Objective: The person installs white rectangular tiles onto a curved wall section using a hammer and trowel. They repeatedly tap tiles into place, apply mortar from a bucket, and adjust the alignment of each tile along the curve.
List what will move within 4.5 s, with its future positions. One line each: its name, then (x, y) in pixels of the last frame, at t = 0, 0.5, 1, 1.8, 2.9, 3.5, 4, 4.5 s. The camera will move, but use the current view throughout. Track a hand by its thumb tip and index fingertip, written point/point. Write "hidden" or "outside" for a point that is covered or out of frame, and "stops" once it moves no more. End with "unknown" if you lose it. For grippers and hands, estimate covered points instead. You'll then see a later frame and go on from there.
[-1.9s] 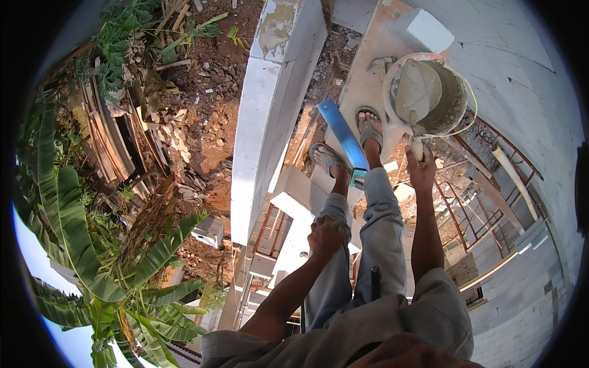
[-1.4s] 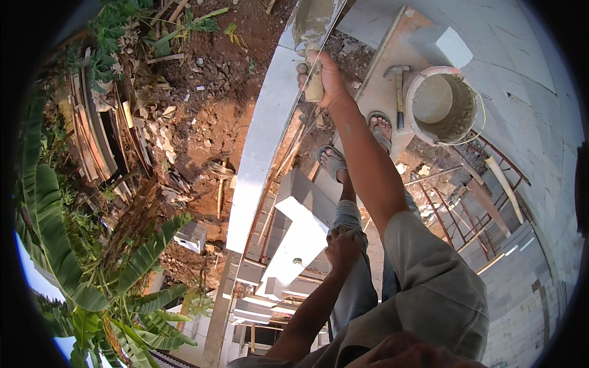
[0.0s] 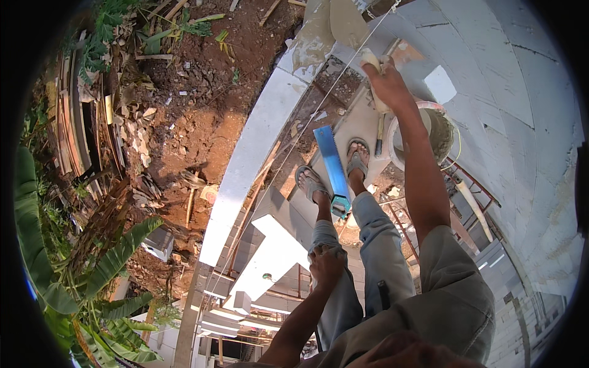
mortar trowel with wooden handle: (352, 31) (287, 67) (369, 38) (358, 53) (301, 111) (337, 17) (305, 49) (278, 111)
left hand: (338, 255)/(332, 249) (346, 254)/(336, 248) (345, 258)/(340, 253) (344, 260)/(340, 254) (344, 257)/(339, 253) (347, 256)/(342, 252) (358, 252)/(342, 248) (352, 253)/(343, 248)
right hand: (363, 60)/(371, 57) (308, 69)/(321, 63) (373, 62)/(378, 59) (362, 105)/(378, 91) (316, 151)/(332, 138) (364, 33)/(357, 11) (343, 40)/(323, 26) (336, 130)/(320, 115)

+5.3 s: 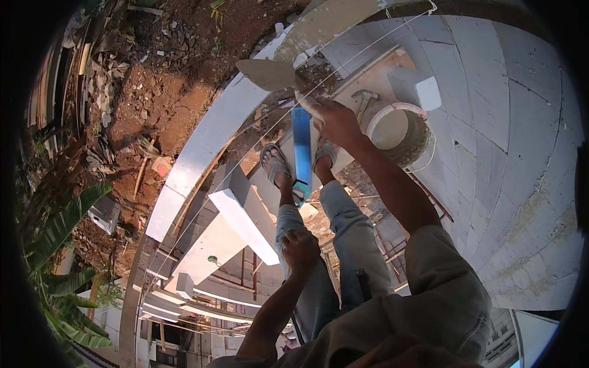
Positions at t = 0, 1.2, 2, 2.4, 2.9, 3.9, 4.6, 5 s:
mortar trowel with wooden handle: (276, 76) (387, 147) (292, 53) (304, 43) (288, 77) (352, 57) (313, 158) (408, 134)
left hand: (313, 239)/(304, 235) (293, 237)/(279, 224) (319, 241)/(304, 234) (323, 240)/(307, 233) (320, 240)/(303, 232) (312, 240)/(299, 236) (301, 249)/(296, 245) (305, 247)/(295, 242)
right hand: (320, 123)/(312, 103) (382, 177)/(380, 176) (334, 70)/(327, 55) (339, 61)/(330, 43) (331, 88)/(321, 71) (346, 100)/(346, 96) (316, 198)/(318, 194) (402, 158)/(410, 153)

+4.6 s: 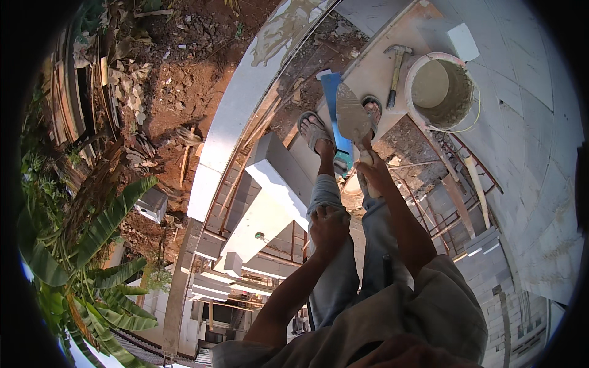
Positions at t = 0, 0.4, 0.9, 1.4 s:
mortar trowel with wooden handle: (353, 120) (452, 92) (431, 108) (414, 90)
left hand: (346, 219)/(340, 215) (350, 217)/(339, 212) (337, 218)/(322, 214) (339, 220)/(334, 220)
right hand: (360, 162)/(362, 158) (449, 118)/(456, 113) (438, 139)/(438, 137) (432, 129)/(433, 115)

